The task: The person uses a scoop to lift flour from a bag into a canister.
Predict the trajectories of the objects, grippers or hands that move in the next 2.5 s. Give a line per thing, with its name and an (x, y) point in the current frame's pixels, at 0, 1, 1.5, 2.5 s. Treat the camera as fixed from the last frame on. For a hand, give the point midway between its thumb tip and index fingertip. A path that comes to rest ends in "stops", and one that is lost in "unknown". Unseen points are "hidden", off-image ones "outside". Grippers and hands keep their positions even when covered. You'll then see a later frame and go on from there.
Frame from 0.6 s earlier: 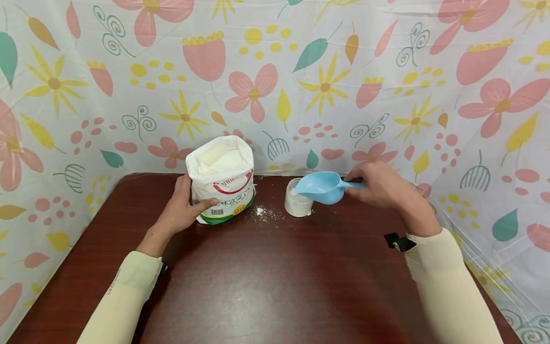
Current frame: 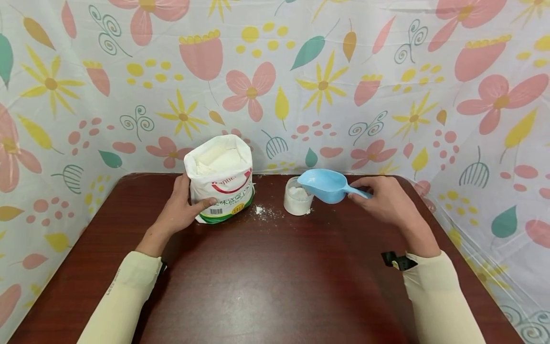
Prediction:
light blue plastic scoop: (327, 185) (343, 192) (347, 194) (346, 196)
right hand: (358, 193) (369, 204) (370, 207) (366, 210)

